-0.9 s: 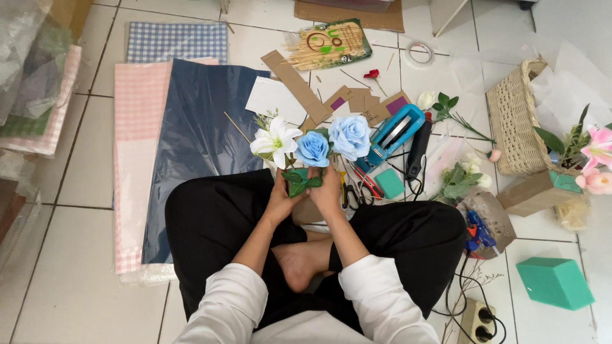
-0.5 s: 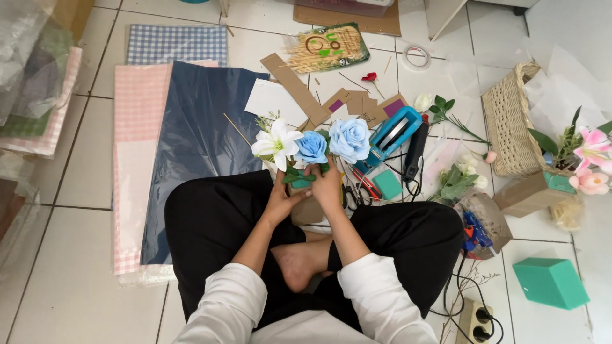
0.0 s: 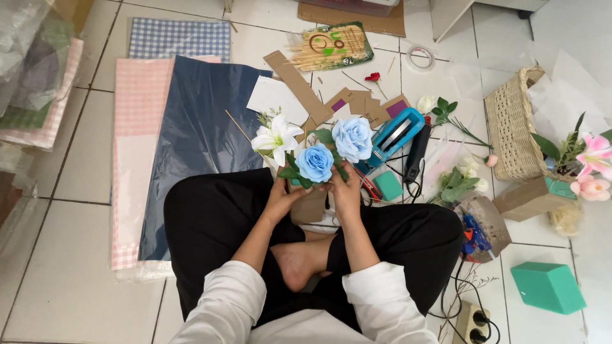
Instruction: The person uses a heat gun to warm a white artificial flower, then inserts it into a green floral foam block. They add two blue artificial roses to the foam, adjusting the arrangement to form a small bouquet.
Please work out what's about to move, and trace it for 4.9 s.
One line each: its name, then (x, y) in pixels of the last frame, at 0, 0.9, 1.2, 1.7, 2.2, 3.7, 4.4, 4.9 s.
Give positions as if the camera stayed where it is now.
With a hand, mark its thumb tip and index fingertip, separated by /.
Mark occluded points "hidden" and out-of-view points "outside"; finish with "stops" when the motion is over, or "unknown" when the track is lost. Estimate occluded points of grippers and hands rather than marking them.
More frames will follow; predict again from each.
bouquet of blue roses and white lily in cardboard-wrapped foam: (311, 173) (317, 173) (317, 173) (305, 167) (304, 167) (337, 185) (337, 185) (331, 187)
blue hot glue gun: (473, 234) (475, 219) (474, 231) (492, 228) (496, 236) (486, 249) stops
left hand: (316, 186)/(291, 155) (324, 190)/(303, 163) (324, 189)/(297, 155) (312, 186)/(286, 155) (310, 183)/(294, 166) (345, 208)/(319, 169) (329, 194)/(319, 164) (304, 181)/(312, 184)
right hand: (331, 165)/(328, 164) (473, 222)/(476, 225) (466, 240)/(473, 254) (482, 242)/(484, 247) (498, 235)/(489, 251) (357, 174)/(355, 181) (359, 175)/(352, 176) (355, 176)/(351, 191)

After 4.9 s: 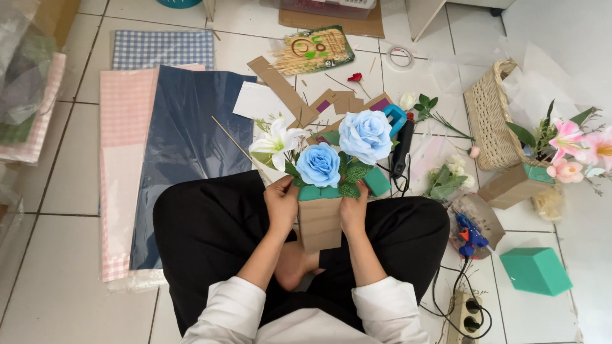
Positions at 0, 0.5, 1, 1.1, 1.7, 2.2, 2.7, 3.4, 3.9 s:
left hand: (293, 182)/(301, 184) (291, 184)/(298, 182) (288, 183)/(296, 182) (288, 182)/(297, 182) (291, 188)/(297, 188) (294, 183)/(302, 186) (329, 203)/(302, 175) (331, 198)/(307, 166) (326, 193)/(301, 160)
right hand: (341, 172)/(337, 187) (344, 174)/(337, 189) (338, 175)/(338, 190) (339, 172)/(337, 188) (338, 166)/(336, 174) (336, 167)/(335, 166) (336, 168)/(335, 161) (391, 190)/(386, 183) (459, 244)/(466, 250)

